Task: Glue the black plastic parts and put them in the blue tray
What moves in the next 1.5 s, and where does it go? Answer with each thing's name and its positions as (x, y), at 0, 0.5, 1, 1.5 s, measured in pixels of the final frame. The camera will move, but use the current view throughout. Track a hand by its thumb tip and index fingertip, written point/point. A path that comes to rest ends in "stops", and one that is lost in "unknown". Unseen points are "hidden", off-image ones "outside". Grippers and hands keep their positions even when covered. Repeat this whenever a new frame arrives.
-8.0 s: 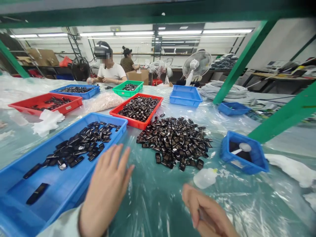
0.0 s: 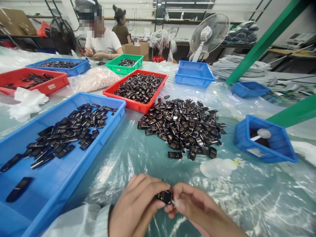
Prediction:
black plastic part: (165, 197) (168, 207) hidden hidden
left hand: (167, 201)/(174, 189) (169, 212)/(175, 197) (111, 149)/(98, 123) (150, 134)/(152, 130)

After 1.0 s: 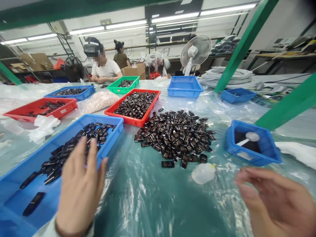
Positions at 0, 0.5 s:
left hand: (108, 161)/(99, 141) (144, 147)/(147, 143)

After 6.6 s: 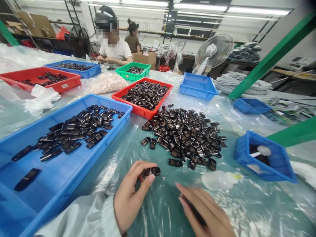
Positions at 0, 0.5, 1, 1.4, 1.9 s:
black plastic part: (152, 172) (158, 183) (167, 197) (169, 205) hidden
left hand: (153, 174)/(158, 168) (160, 185)/(166, 177) (164, 197)/(174, 189) (169, 210)/(179, 198) (135, 153)/(139, 134)
right hand: (187, 202)/(177, 187) (175, 186)/(175, 189) (177, 200)/(178, 203) (177, 208)/(170, 203) unknown

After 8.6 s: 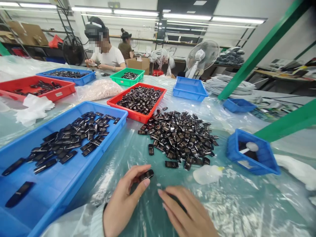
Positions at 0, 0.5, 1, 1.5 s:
black plastic part: (146, 176) (148, 178) (155, 189) (160, 199)
left hand: (149, 178)/(151, 167) (151, 181)/(153, 173) (156, 191)/(164, 184) (158, 200)/(172, 189)

